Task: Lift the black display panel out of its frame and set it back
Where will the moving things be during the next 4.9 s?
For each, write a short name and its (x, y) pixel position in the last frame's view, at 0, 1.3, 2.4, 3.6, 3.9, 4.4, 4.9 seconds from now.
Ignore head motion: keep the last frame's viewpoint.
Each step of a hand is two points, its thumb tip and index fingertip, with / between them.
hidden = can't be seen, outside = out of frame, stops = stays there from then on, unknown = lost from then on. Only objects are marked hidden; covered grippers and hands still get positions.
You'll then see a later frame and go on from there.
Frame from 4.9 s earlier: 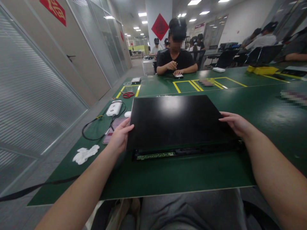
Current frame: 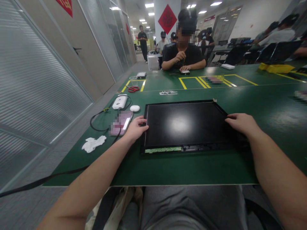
left hand: (148, 128)/(148, 122) (147, 128)/(148, 123) (148, 130)/(148, 122) (151, 146)/(158, 137) (146, 131)/(145, 120) (142, 130)/(144, 128) (141, 126)/(145, 122)
right hand: (226, 119)/(227, 118) (234, 125)/(225, 118) (232, 123)/(225, 118) (234, 124)/(224, 118) (231, 121)/(224, 120) (231, 120)/(226, 119) (227, 121)/(223, 119)

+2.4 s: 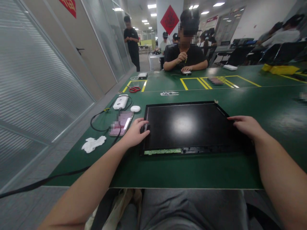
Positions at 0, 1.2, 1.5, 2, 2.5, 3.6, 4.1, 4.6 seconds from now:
black display panel: (189, 125) (187, 125) (187, 126) (187, 127) (185, 124) (185, 122) (185, 121) (188, 113)
left hand: (149, 131)/(148, 123) (151, 148)/(159, 138) (147, 132)/(145, 121) (142, 131)/(144, 128) (142, 127)/(145, 123) (146, 120)/(150, 120) unknown
right hand: (235, 125)/(227, 120) (236, 126)/(227, 120) (234, 123)/(226, 122) (233, 122)/(228, 121) (229, 122)/(225, 121) (227, 122)/(224, 118) (227, 122)/(225, 116) (238, 112)/(235, 110)

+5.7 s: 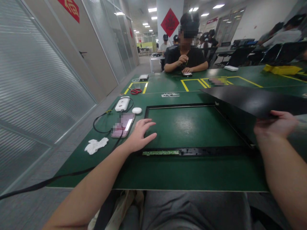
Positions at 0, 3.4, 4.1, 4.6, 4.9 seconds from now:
black display panel: hidden (258, 107) (256, 107) (258, 104) (237, 104)
black cable: (94, 126) (90, 115) (92, 127) stops
left hand: (156, 134)/(156, 125) (96, 119)/(93, 116) (148, 121)/(149, 115) (144, 122)/(145, 118) (145, 121)/(145, 118)

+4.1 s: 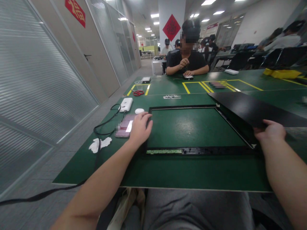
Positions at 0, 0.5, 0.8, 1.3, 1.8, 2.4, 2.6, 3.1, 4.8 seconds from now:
black display panel: (257, 109) (258, 106) (238, 106) (208, 105) (195, 115) (181, 120) (180, 120) (182, 121) (189, 126)
left hand: (151, 121)/(152, 116) (146, 122)/(148, 119) (148, 122)/(148, 118) (137, 111)/(147, 113) (149, 123)/(148, 116) (140, 124)/(139, 116) (139, 125)/(138, 116) (143, 125)/(140, 117) (153, 131)/(147, 123)
right hand: (260, 123)/(268, 119) (269, 119)/(277, 116) unknown

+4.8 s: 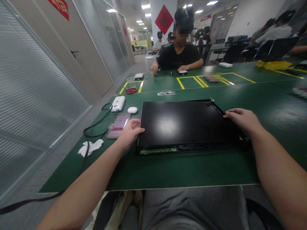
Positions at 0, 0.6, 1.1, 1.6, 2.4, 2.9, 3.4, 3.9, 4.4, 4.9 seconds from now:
left hand: (146, 130)/(140, 122) (146, 130)/(142, 122) (147, 132)/(143, 126) (146, 134)/(144, 128) (146, 134)/(145, 127) (146, 134)/(145, 128) (146, 133)/(145, 121) (143, 130)/(144, 123) (143, 130)/(141, 127) (142, 131)/(143, 128)

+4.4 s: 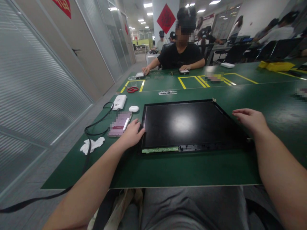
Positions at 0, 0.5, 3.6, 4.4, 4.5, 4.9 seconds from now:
black display panel: (187, 123) (187, 123) (185, 119) (188, 113) (190, 110) (195, 108)
left hand: (145, 129)/(142, 126) (143, 130)/(144, 127) (149, 125)/(147, 116) (149, 125)/(146, 112) (149, 125)/(146, 113) (149, 123)/(148, 114)

